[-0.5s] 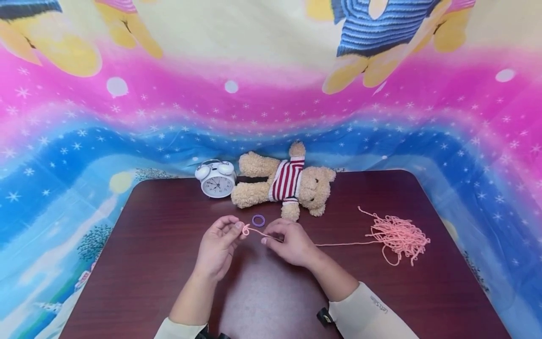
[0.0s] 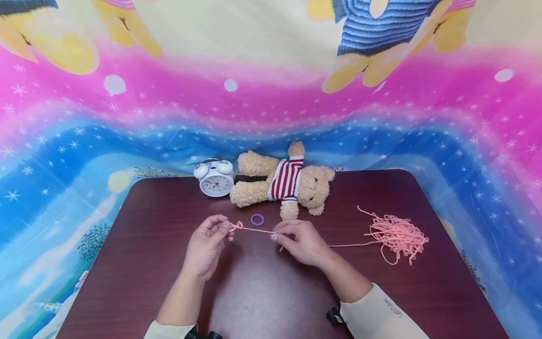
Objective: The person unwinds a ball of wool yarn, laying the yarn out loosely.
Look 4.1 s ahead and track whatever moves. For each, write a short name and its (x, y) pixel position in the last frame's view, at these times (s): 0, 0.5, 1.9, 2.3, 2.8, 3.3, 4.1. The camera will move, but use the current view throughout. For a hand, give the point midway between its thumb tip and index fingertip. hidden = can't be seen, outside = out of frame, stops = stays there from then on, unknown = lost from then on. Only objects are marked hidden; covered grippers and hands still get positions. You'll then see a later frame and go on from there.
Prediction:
pink wool yarn: (256, 230) (256, 227) (305, 224) (348, 222) (387, 220) (403, 228) hidden
left hand: (225, 221) (219, 223) (238, 228) (273, 225) (310, 214) (346, 213) unknown
right hand: (268, 236) (282, 229) (364, 222) (406, 221) (446, 226) (455, 235) unknown

